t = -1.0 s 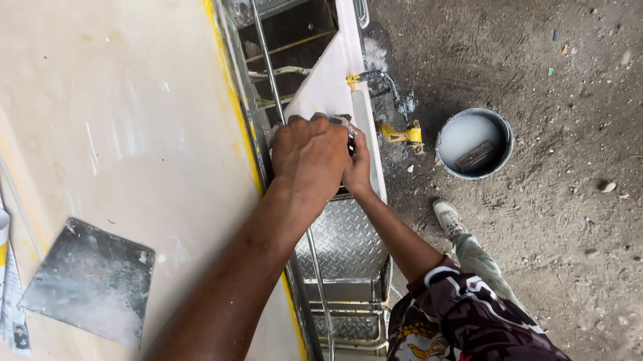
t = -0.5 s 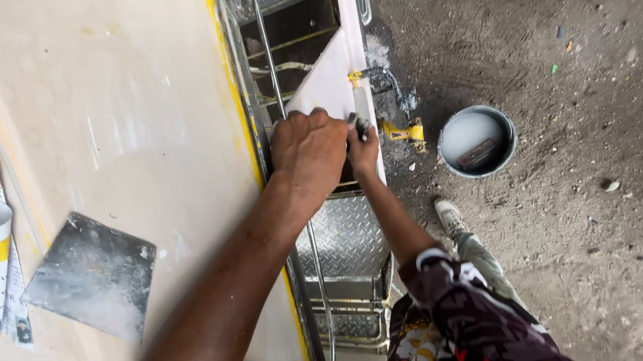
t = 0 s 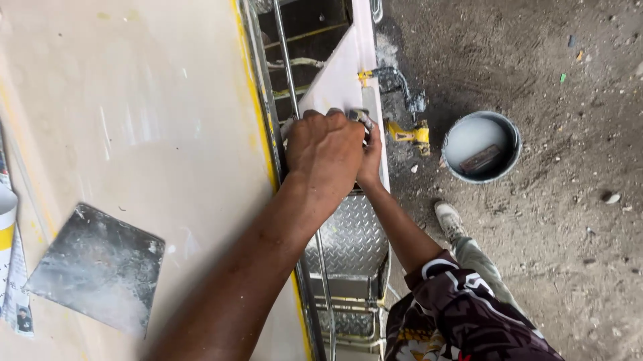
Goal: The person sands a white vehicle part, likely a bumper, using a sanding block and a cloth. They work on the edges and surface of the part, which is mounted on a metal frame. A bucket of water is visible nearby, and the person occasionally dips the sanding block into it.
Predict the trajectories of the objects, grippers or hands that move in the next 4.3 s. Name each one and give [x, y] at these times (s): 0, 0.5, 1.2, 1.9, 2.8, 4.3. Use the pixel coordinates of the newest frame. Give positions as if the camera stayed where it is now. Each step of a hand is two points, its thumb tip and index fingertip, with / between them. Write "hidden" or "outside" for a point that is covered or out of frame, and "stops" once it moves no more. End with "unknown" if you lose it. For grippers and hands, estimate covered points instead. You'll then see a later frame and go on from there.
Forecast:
black sanding block: [363, 123] [366, 138] [372, 165] [417, 185] [514, 153] [504, 147]
crumpled whitish cloth: hidden hidden hidden [354, 131] [332, 131] [472, 157]
left hand: [347, 152]/[344, 144] [337, 157]/[342, 146] [335, 151]/[336, 140] [345, 147]/[335, 125] [353, 125]/[347, 109] [476, 155]/[469, 148]
right hand: [354, 137]/[359, 122] [358, 136]/[364, 134] [363, 156]/[371, 145] [408, 185]/[411, 181] [512, 154]/[508, 149] [502, 146]/[503, 146]

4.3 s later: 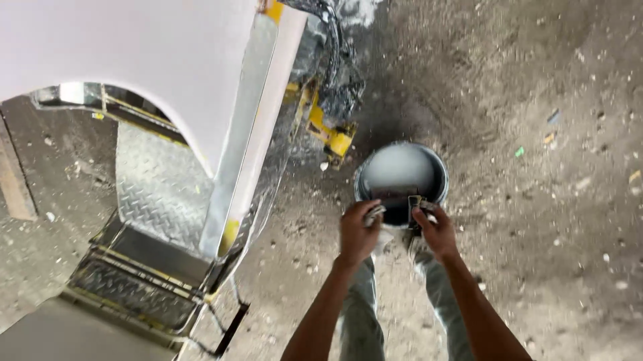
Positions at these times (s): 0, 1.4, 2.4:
black sanding block: [418, 212] [403, 231] [86, 154]
crumpled whitish cloth: [374, 215] [334, 247] hidden
left hand: [380, 214]/[376, 201] [332, 233]/[344, 209] unknown
right hand: [417, 211]/[418, 208] [415, 228]/[404, 217] [47, 128]/[68, 77]

